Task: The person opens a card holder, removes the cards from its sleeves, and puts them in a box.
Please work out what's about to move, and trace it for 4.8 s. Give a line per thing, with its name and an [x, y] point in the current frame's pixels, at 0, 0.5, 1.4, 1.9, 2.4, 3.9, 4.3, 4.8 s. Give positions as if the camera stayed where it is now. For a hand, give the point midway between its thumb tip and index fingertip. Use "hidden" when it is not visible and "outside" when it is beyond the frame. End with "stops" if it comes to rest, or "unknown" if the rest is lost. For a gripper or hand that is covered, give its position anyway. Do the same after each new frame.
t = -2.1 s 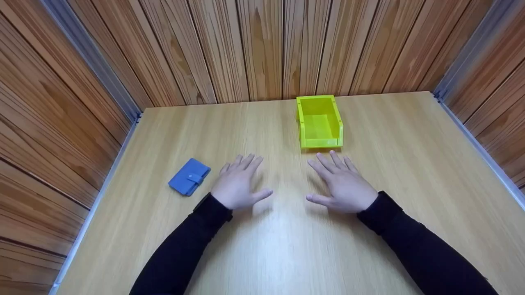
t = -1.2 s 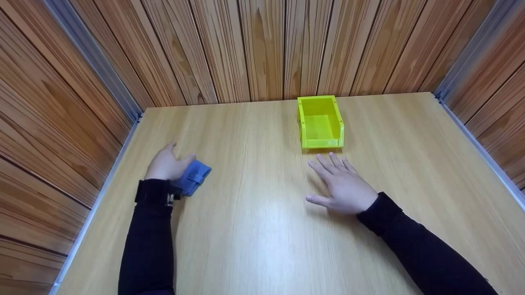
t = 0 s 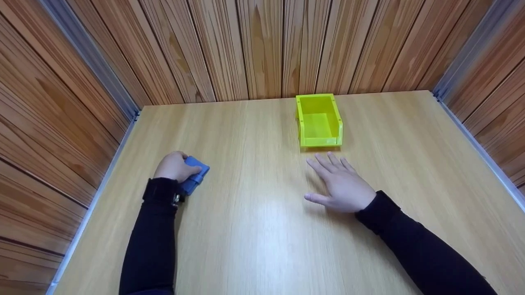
blue card holder: [192, 175] [194, 174] [243, 152] [284, 177] [289, 182] [289, 188] [285, 186] [285, 184]
left hand: [196, 163] [197, 163] [242, 143] [280, 165] [287, 170] [289, 176] [286, 174] [283, 171]

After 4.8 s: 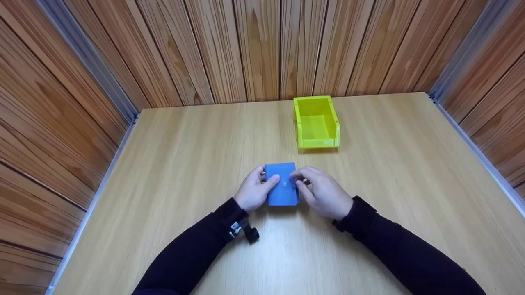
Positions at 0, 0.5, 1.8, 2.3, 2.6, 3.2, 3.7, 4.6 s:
left hand: [281, 172] [281, 172] [283, 181] [281, 181] [289, 191] [294, 205] [290, 197] [260, 175]
right hand: [297, 182] [304, 183] [307, 194] [307, 194] [307, 195] [306, 195] [309, 195] [319, 190]

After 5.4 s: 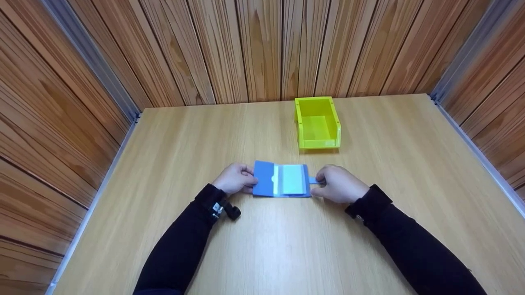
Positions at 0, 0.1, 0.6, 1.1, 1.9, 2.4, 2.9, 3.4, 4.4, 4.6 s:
right hand: [318, 188] [318, 189] [318, 186] [298, 157] [293, 179] [294, 181] [295, 180] [293, 179] [297, 167] [297, 165]

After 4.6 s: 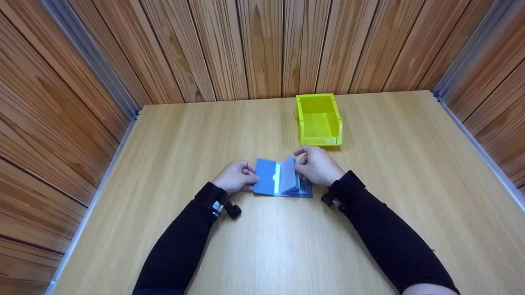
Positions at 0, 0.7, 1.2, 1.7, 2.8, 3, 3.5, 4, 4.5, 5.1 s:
teal card: hidden [274, 173] [270, 175] [270, 176] [270, 176] [270, 176] [285, 175] [285, 175] [286, 174] [295, 157]
right hand: [298, 162] [275, 179] [272, 195] [274, 184] [281, 175] [281, 176] [291, 169] [292, 171] [294, 171] [303, 151]

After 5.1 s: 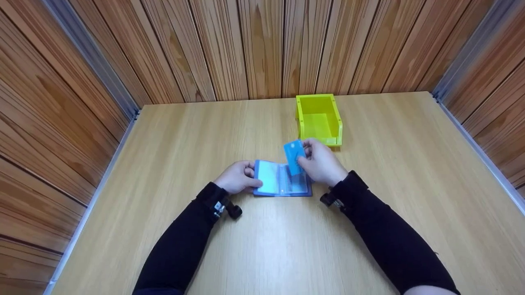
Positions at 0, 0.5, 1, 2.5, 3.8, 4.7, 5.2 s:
teal card: [295, 157] [327, 116] [322, 121] hidden [316, 130] stops
right hand: [303, 151] [334, 115] [332, 119] [302, 137] [288, 178] stops

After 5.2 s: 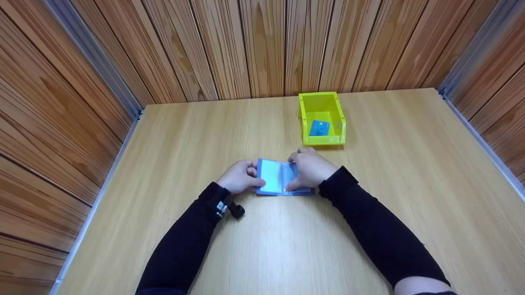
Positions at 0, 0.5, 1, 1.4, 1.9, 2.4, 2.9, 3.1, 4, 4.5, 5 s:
teal card: hidden hidden [295, 185] [297, 180] [293, 177] [269, 176] [270, 176] [274, 177] stops
right hand: [291, 177] [290, 177] [291, 169] [298, 164] [294, 157] [276, 188] [276, 183] [281, 174] [287, 172] stops

